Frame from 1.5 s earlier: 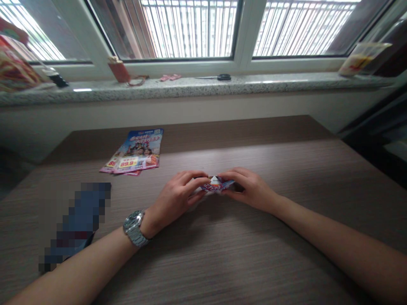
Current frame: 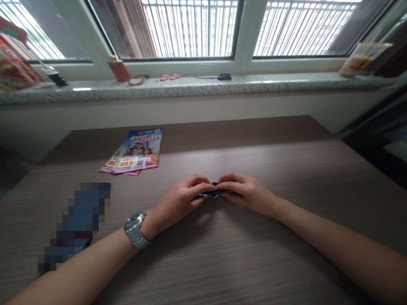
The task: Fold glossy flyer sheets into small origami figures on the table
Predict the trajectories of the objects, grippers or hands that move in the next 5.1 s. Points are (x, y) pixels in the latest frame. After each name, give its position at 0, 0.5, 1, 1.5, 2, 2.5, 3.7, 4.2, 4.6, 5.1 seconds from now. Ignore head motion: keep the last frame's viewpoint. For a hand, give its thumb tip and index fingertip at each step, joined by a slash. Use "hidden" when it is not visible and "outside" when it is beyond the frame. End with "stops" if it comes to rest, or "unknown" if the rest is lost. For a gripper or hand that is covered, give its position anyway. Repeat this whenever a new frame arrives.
small colorful origami paper boat: (214, 191) (214, 191) (214, 190) (214, 186) (228, 159) (252, 145) (255, 144) stops
left hand: (205, 198)/(217, 189) (207, 199)/(215, 193) (211, 199)/(214, 188) (207, 193)/(212, 187) (200, 185)/(205, 171) (201, 190)/(206, 179) (201, 190)/(206, 181) (201, 190)/(206, 181) (201, 189)/(206, 179) (182, 173)/(168, 156)
right hand: (224, 195)/(215, 191) (223, 196)/(214, 191) (222, 197)/(216, 193) (224, 191)/(219, 188) (240, 165)/(237, 164) (257, 148)/(257, 149) (240, 166)/(238, 165) (224, 191)/(224, 190) stops

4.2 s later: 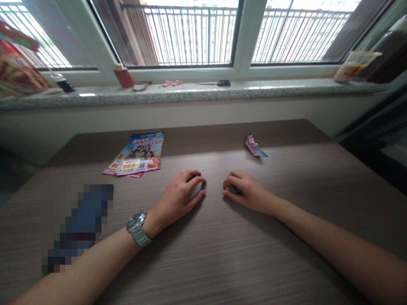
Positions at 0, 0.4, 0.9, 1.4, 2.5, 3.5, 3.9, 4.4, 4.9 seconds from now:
glossy blue flyer with white back: (144, 152) (144, 152) (143, 153) (161, 157) (214, 169) (211, 186) stops
left hand: (203, 191)/(207, 183) (203, 191)/(207, 181) (184, 175)/(170, 158) (194, 180)/(189, 163) (216, 217)/(223, 202) (212, 196)/(208, 175) (210, 193)/(206, 171) (211, 194)/(204, 170) (208, 194)/(197, 169)
right hand: (225, 193)/(225, 191) (225, 193)/(225, 191) (226, 193)/(225, 191) (226, 192)/(223, 190) (225, 189)/(216, 179) (215, 194)/(210, 173) (213, 196)/(209, 174) (218, 187)/(219, 166) (220, 187)/(220, 166)

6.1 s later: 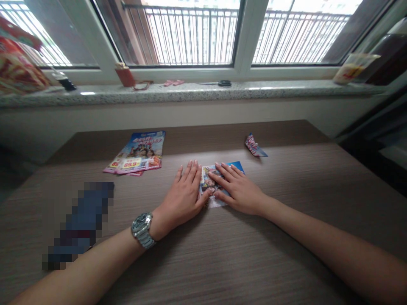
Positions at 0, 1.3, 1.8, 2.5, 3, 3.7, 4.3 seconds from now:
glossy blue flyer with white back: (211, 184) (211, 184) (211, 185) (212, 170) (211, 173) (209, 176) (209, 177)
left hand: (211, 191)/(203, 168) (214, 198)/(208, 171) (213, 198)/(219, 182) (210, 193)/(210, 174) (205, 188)/(208, 172) (206, 193)/(206, 175) (210, 209)/(212, 187)

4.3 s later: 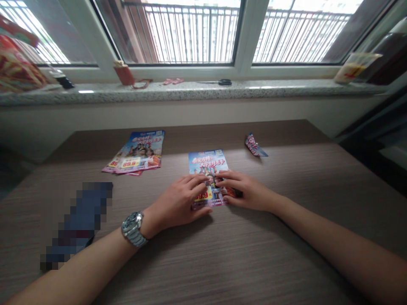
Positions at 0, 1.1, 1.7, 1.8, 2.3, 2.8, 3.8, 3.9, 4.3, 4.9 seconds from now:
glossy blue flyer with white back: (209, 177) (210, 178) (211, 179) (211, 179) (211, 181) (210, 183) (213, 184) (214, 186) (215, 188) (217, 191)
left hand: (210, 210)/(212, 188) (207, 197)/(209, 196) (206, 195)/(212, 190) (205, 195)/(211, 190) (204, 192)/(208, 190) (202, 193)/(208, 190) (204, 191)/(208, 178) (205, 193)/(210, 180) stops
right hand: (225, 198)/(216, 188) (225, 197)/(217, 193) (226, 197)/(217, 189) (226, 196)/(217, 187) (228, 191)/(222, 187) (229, 187)/(223, 185) (231, 180)/(224, 172) (232, 177)/(226, 170) (227, 184)/(223, 175) (225, 187)/(222, 175)

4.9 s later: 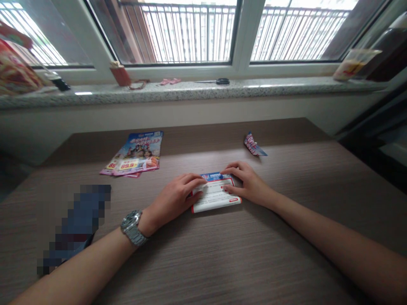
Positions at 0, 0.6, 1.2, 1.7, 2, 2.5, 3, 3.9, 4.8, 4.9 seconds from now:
left hand: (203, 193)/(208, 185) (201, 189)/(202, 174) (201, 189)/(202, 174) (198, 186)/(197, 178) (199, 184)/(197, 177) stops

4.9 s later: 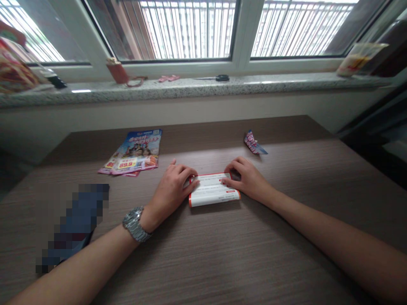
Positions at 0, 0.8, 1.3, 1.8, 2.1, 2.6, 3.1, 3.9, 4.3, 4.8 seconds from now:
left hand: (197, 181)/(198, 177) (197, 181)/(197, 177) (197, 181)/(200, 177) (200, 184)/(207, 184) (199, 187)/(210, 185) (206, 191)/(213, 184) (207, 197)/(212, 187) (208, 199)/(214, 184) stops
right hand: (223, 180)/(226, 174) (223, 180)/(220, 175) (222, 180)/(218, 176) (222, 181)/(214, 178) (222, 181)/(214, 178) (222, 181)/(213, 179) (222, 181)/(214, 179) (222, 181)/(214, 178) (223, 181)/(214, 177) (218, 197)/(209, 181)

